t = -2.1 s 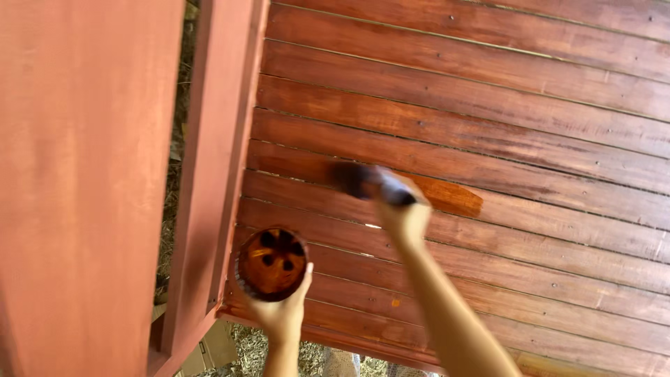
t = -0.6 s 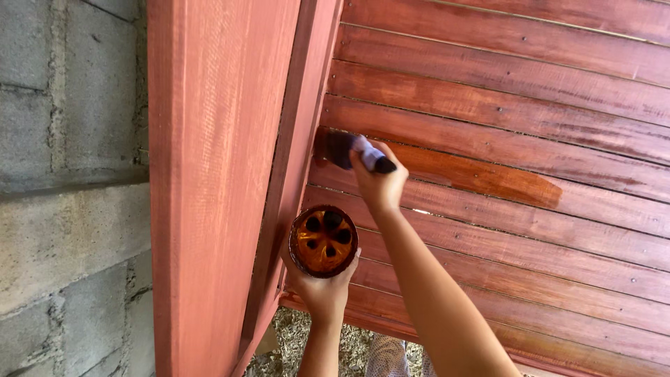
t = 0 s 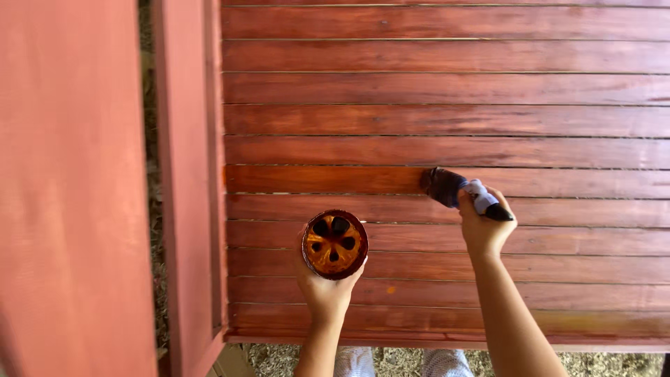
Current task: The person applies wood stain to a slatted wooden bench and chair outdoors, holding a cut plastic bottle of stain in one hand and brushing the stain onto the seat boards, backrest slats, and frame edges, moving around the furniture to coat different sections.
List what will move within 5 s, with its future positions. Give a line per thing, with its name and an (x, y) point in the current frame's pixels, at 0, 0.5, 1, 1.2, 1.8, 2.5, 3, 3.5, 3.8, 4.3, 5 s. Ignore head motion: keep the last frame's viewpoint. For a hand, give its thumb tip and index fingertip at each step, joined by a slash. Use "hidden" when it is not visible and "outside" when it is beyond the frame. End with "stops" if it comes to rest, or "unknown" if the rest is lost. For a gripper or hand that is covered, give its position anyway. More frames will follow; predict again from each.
cut plastic bottle of stain: (334, 244) (437, 242) (459, 231) (441, 225) (470, 238) (510, 242) (635, 239) outside (647, 238) (622, 242) outside
paintbrush with wrapped black handle: (466, 193) (628, 214) (509, 203) (478, 212) outside (595, 201) outside outside (659, 212) (660, 211) outside
left hand: (363, 255)/(311, 229) (465, 259)/(415, 224) (490, 246)/(435, 218) (476, 237)/(421, 214) (501, 252)/(448, 226) (538, 261)/(486, 220) (661, 256)/(616, 223) outside/(665, 220) outside/(627, 223) (651, 258)/(597, 229) outside
right hand: (462, 191)/(472, 187) (625, 210)/(640, 212) (505, 209)/(510, 196) (477, 217)/(486, 201) (655, 222)/outside (592, 202)/(605, 195) outside outside (645, 225)/(653, 209) (655, 213)/(669, 201) outside

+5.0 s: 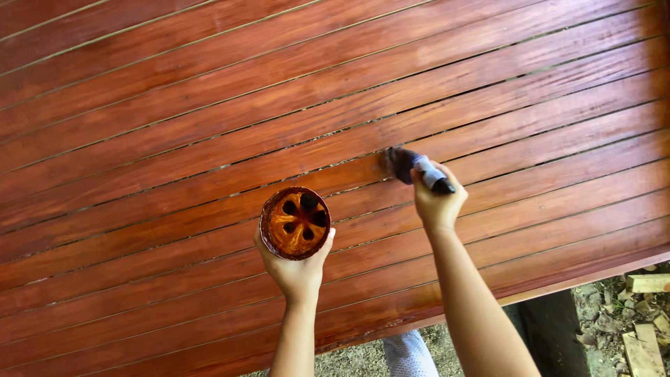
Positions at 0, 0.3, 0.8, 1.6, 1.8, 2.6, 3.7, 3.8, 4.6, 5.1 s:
cut plastic bottle of stain: (295, 223) (318, 215) (371, 198) (509, 156) (525, 151) (582, 119) (542, 106) (532, 105) (329, 159) (123, 274)
paintbrush with wrapped black handle: (419, 170) (508, 151) (426, 170) (637, 135) outside (629, 114) (534, 177) (601, 154) (431, 160) (227, 217)
left hand: (329, 229)/(274, 216) (352, 222)/(297, 206) (401, 210)/(346, 183) (528, 180)/(492, 133) (545, 176)/(512, 126) (590, 148)/(570, 91) (555, 135)/(524, 83) (546, 135)/(513, 83) (360, 173)/(302, 150) (154, 268)/(94, 281)
right hand: (416, 169)/(428, 164) (505, 148)/(521, 143) (426, 186)/(425, 171) (636, 132)/(648, 131) outside (609, 131)/(611, 115) (538, 187)/(541, 164) (598, 157)/(600, 147) (423, 167)/(420, 157) (219, 224)/(218, 213)

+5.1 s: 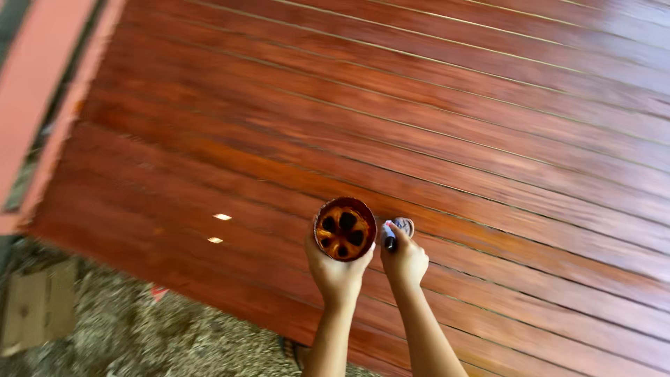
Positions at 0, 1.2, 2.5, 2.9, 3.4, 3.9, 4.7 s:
cut plastic bottle of stain: (344, 229) (80, 191) (59, 213) (37, 236) (33, 254) (22, 257) (20, 257)
paintbrush with wrapped black handle: (395, 232) (152, 120) (136, 117) (103, 187) (96, 202) (100, 210) (131, 202)
left hand: (370, 241)/(320, 219) (106, 190)/(61, 192) (86, 213)/(39, 213) (67, 231)/(22, 236) (61, 248)/(19, 256) (50, 250)/(11, 261) (45, 249)/(9, 260)
right hand: (384, 234)/(389, 225) (149, 113)/(154, 112) (132, 117)/(135, 117) (101, 181)/(105, 179) (94, 199)/(94, 196) (96, 206)/(100, 202) (128, 201)/(136, 200)

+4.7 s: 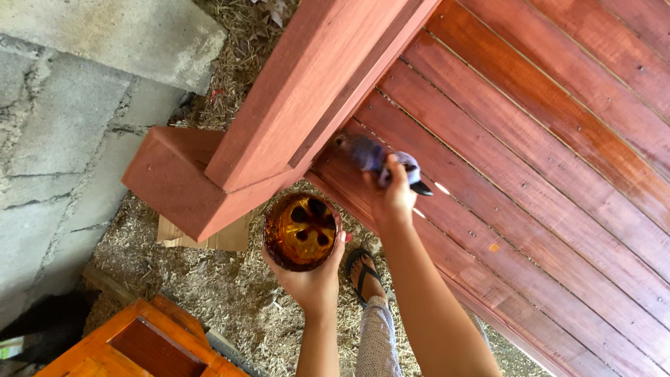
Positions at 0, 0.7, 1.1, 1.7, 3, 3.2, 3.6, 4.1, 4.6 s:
cut plastic bottle of stain: (301, 232) (331, 228) (357, 201) (397, 151) outside outside (474, 17) (447, 53) (404, 98)
paintbrush with wrapped black handle: (384, 163) (386, 153) (435, 75) (468, 40) outside outside (485, 19) (501, 2) (467, 35)
left hand: (341, 235)/(280, 226) (369, 242)/(308, 215) (397, 220)/(332, 188) (435, 169)/(371, 128) (541, 15)/outside (558, 1)/outside (518, 43)/outside (492, 76)/(422, 31) (449, 120)/(380, 81)
right hand: (384, 163)/(388, 161) (393, 148)/(397, 147) (431, 69)/(440, 66) (465, 30)/(472, 30) outside outside (487, 10)/(494, 6) outside (459, 31)/(463, 26)

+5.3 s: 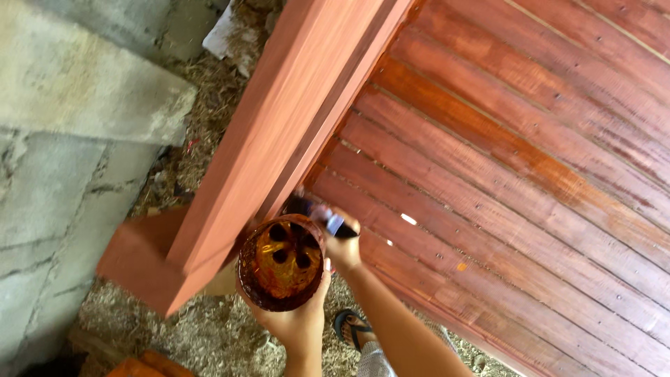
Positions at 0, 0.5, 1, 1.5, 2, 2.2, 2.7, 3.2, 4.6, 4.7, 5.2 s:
cut plastic bottle of stain: (281, 263) (269, 296) (293, 281) (305, 269) (317, 260) (321, 251) (331, 224) (331, 221) (310, 277) (309, 272) (363, 221)
paintbrush with wrapped black handle: (322, 217) (345, 211) (340, 181) (350, 186) (386, 211) (369, 165) (374, 143) (383, 144) (342, 218) (331, 212) (458, 167)
left hand: (327, 269)/(254, 258) (314, 298)/(245, 288) (333, 285)/(265, 273) (341, 275)/(276, 260) (353, 267)/(285, 251) (358, 257)/(292, 240) (367, 231)/(302, 214) (369, 228)/(307, 214) (346, 283)/(282, 269) (346, 281)/(282, 267) (397, 232)/(339, 208)
right hand: (315, 219)/(318, 216) (335, 210)/(339, 210) (339, 178)/(345, 182) (350, 185)/(365, 180) (377, 202)/(393, 197) (367, 167)/(376, 165) (371, 147)/(385, 145) (382, 149)/(391, 143) (344, 228)/(354, 216) (335, 225)/(348, 212) (455, 168)/(465, 160)

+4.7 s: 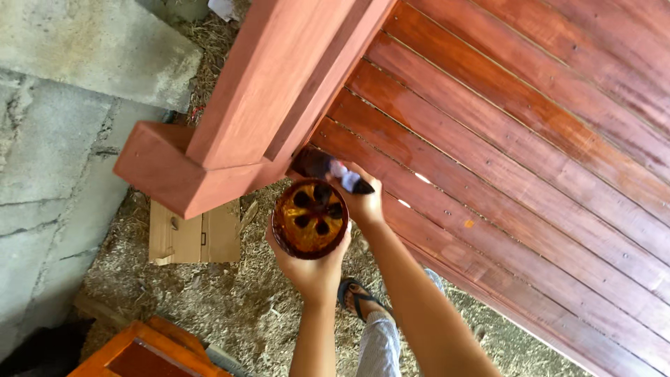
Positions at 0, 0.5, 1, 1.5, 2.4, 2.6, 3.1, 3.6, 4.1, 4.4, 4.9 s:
cut plastic bottle of stain: (310, 219) (364, 167) (369, 119) (386, 103) (416, 47) (427, 36) (432, 26) (449, 2) outside outside (486, 1)
paintbrush with wrapped black handle: (333, 171) (462, 125) (437, 94) (443, 68) (444, 17) (480, 21) outside outside outside outside outside
left hand: (346, 229)/(282, 213) (399, 178)/(341, 154) (406, 130)/(346, 103) (422, 113)/(372, 87) (447, 60)/(389, 24) (457, 56)/(397, 19) (465, 43)/(404, 5) (480, 24)/outside (494, 17)/outside (499, 2)/outside (514, 27)/outside
right hand: (336, 184)/(350, 172) (459, 126)/(470, 118) (422, 84)/(433, 78) (429, 66)/(436, 64) (446, 18)/(454, 17) (465, 10)/(472, 8) outside outside outside outside outside

